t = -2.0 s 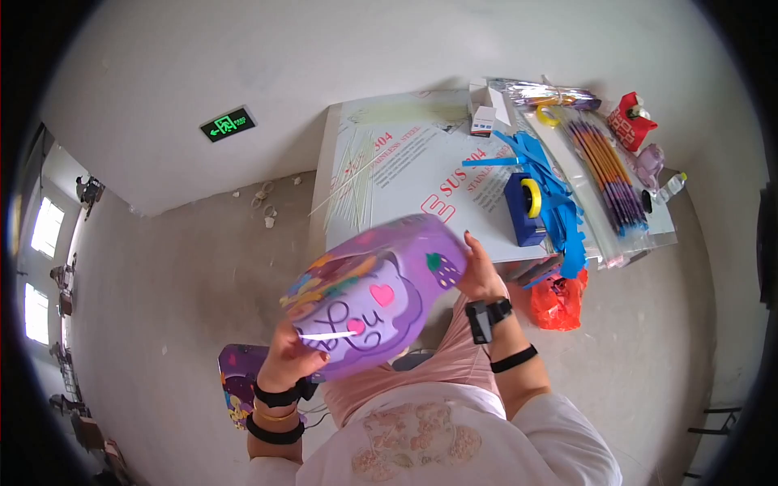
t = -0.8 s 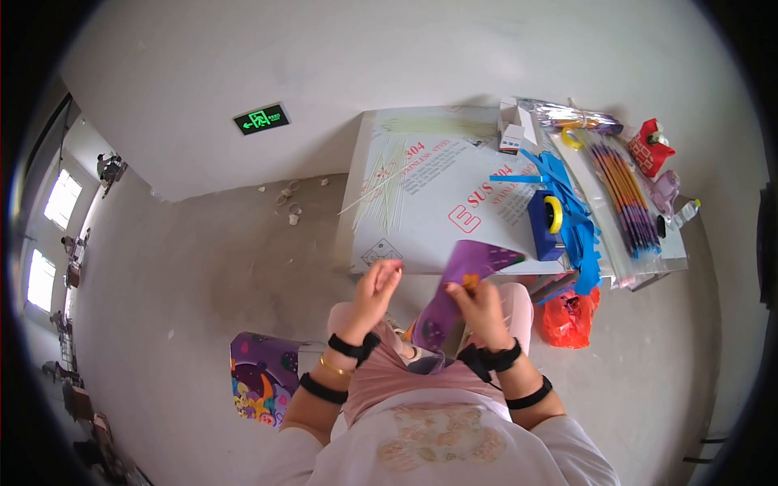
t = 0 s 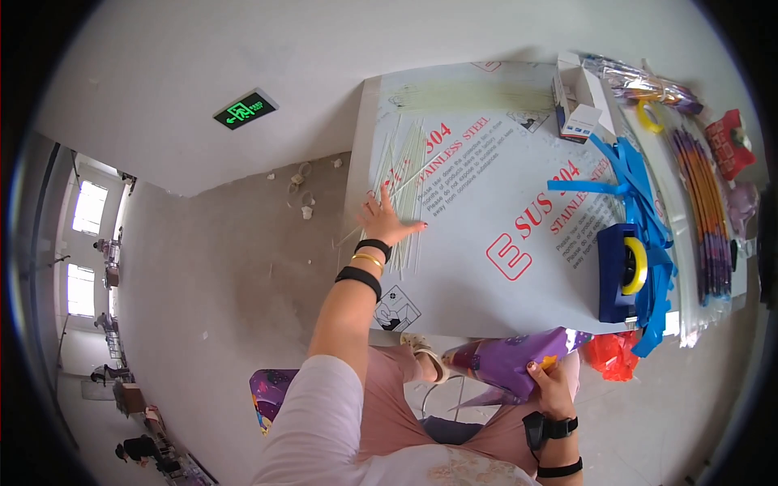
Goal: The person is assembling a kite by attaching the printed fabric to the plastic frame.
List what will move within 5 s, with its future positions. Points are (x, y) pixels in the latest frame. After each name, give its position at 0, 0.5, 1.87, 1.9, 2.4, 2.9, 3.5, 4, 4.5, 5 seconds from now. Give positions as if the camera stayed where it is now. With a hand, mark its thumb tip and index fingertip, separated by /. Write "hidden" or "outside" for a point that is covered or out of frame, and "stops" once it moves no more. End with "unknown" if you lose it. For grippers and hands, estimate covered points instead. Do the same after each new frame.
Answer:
purple printed kite fabric: (511, 362) (517, 354) (443, 421) (439, 423) (442, 365) (478, 288) (473, 283) (469, 285) (457, 285) (459, 265)
bunch of thin pale kite rods: (401, 176) (406, 155) (403, 161) stops
left hand: (421, 229)/(379, 188) (387, 202)/(383, 187) outside outside (241, 423)/(246, 411) (180, 348)/(183, 333) (296, 298)/(301, 291) (306, 279)/(303, 273) (409, 320)/(399, 294) (461, 313)/(460, 282)
right hand: (530, 363)/(526, 360) (535, 355)/(531, 354) outside outside (606, 441)/(594, 430) (721, 398)/(718, 393) (631, 328)/(629, 316) (637, 299)/(633, 289) (621, 337)/(641, 326) (523, 307)/(546, 282)

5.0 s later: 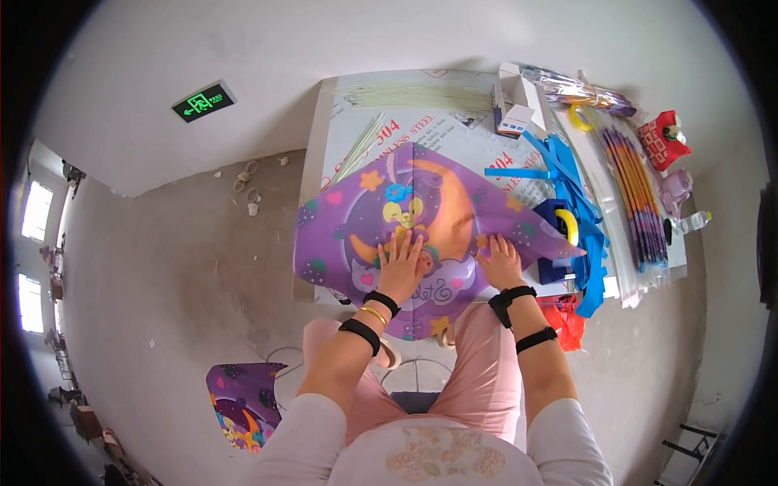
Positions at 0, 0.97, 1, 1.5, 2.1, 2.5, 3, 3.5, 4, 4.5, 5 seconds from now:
purple printed kite fabric: (411, 233) (417, 220) (415, 221) (413, 219) (415, 218) (434, 211) (424, 217) (424, 217) (424, 217) (412, 227) (421, 221)
left hand: (421, 265)/(419, 236) (438, 280)/(432, 246) (436, 281)/(431, 247) unknown
right hand: (476, 257)/(493, 236) (489, 241)/(492, 220) (489, 241)/(491, 221) (406, 220)/(402, 232) (457, 195)/(449, 200) (663, 234)/(647, 232) (518, 417)/(510, 408) (550, 484)/(550, 482) (615, 383)/(608, 383) (463, 188)/(450, 195) (410, 177)/(405, 188)

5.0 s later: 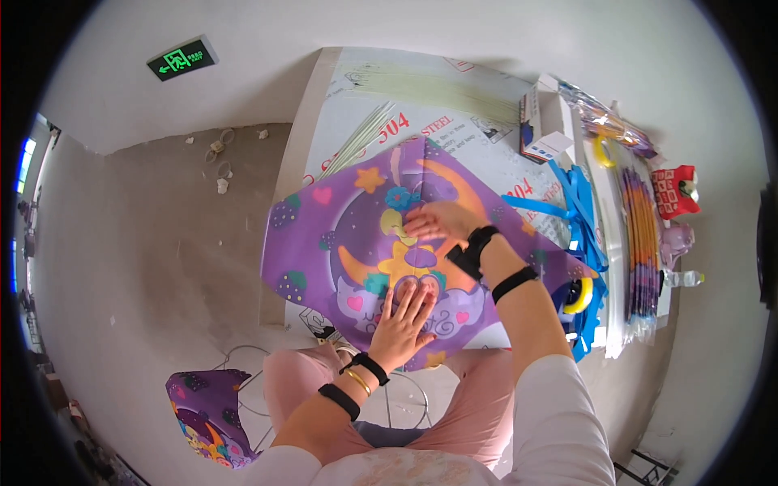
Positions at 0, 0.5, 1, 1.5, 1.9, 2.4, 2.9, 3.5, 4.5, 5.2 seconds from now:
purple printed kite fabric: (416, 249) (406, 252) (411, 251) (408, 236) (426, 234) (423, 246) (433, 235) stops
purple printed kite fabric: (209, 416) (209, 416) (209, 416) (209, 416) (209, 416) (214, 432) (217, 425) (211, 432) (355, 454) (375, 439)
right hand: (420, 209)/(409, 218) (426, 122)/(412, 125) (432, 188)/(423, 187) (440, 320)/(441, 292) (473, 356)/(470, 339) (420, 452)/(416, 437) (372, 482)/(370, 468) outside outside outside

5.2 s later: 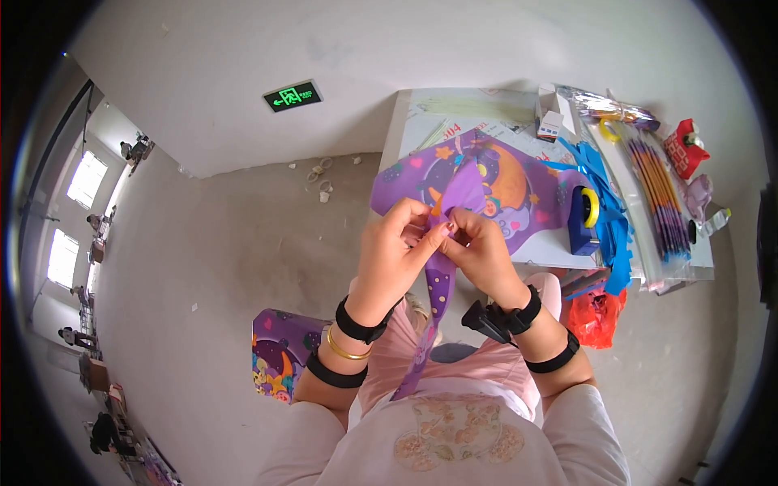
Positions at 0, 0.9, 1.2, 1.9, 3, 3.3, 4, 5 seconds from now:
purple printed kite fabric: (445, 243) (473, 198) (481, 169) (478, 171) (472, 180) (472, 179) (474, 184) (473, 186)
left hand: (442, 220)/(433, 221) (342, 170)/(348, 164) (349, 161)/(354, 159) (371, 171)/(372, 168) (480, 200)/(480, 179) (485, 204)/(485, 179) (484, 206)/(483, 177) unknown
right hand: (434, 235)/(448, 241) (598, 182)/(593, 192) (601, 177)/(597, 184) (577, 164)/(581, 145) (561, 165)/(559, 160) (566, 166)/(563, 160) (471, 157)/(464, 163) (486, 120)/(477, 121)

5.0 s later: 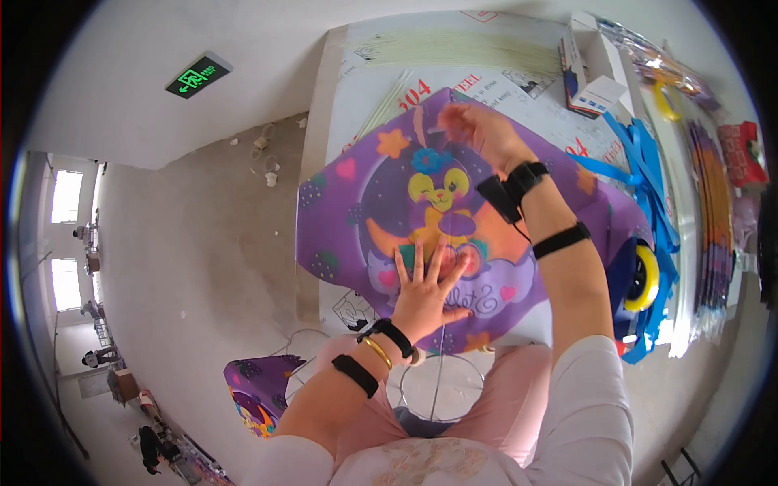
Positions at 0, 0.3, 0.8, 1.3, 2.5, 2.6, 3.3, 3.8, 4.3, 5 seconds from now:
purple printed kite fabric: (444, 219) (442, 217) (437, 209) (431, 237) (454, 243) stops
purple printed kite fabric: (258, 391) (258, 391) (258, 391) (258, 391) (273, 422) (277, 421) (207, 424) (218, 376) (386, 351) (438, 281)
right hand: (466, 109)/(446, 108) (487, 250)/(469, 248) (497, 350)/(483, 343) (521, 411)/(507, 400) (419, 478)/(410, 469) (431, 482)/(422, 472) outside outside outside outside

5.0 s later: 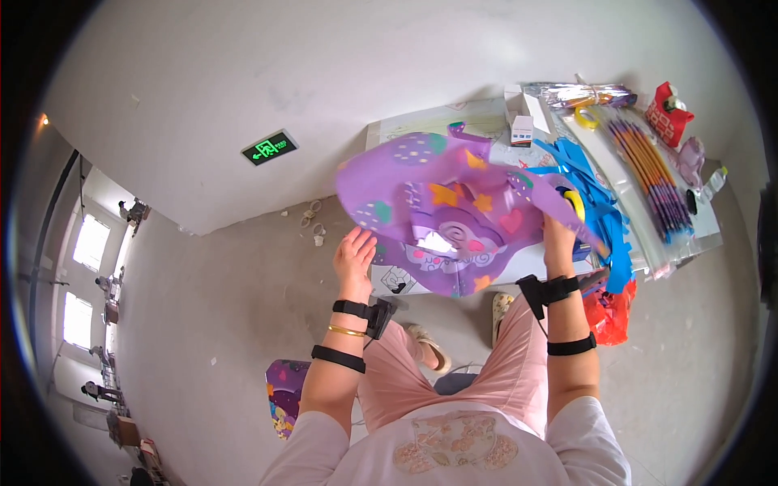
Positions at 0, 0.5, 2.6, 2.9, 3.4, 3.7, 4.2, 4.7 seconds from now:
purple printed kite fabric: (444, 194) (491, 211) (435, 185) (439, 198) (430, 189) (432, 188) (438, 184) (441, 181)
left hand: (349, 233)/(355, 231) (428, 213)/(445, 208) (356, 201)/(353, 204) (367, 191)/(361, 178) (448, 223)/(439, 203) (449, 227)/(444, 203) (451, 222)/(444, 198) (444, 209)/(437, 189)
right hand: (546, 202)/(549, 209) (517, 197)/(525, 197) (531, 208)/(529, 205) (527, 207)/(532, 202) (468, 169)/(474, 159) (478, 167)/(484, 162) (486, 162)/(490, 161) (486, 161)/(491, 158)

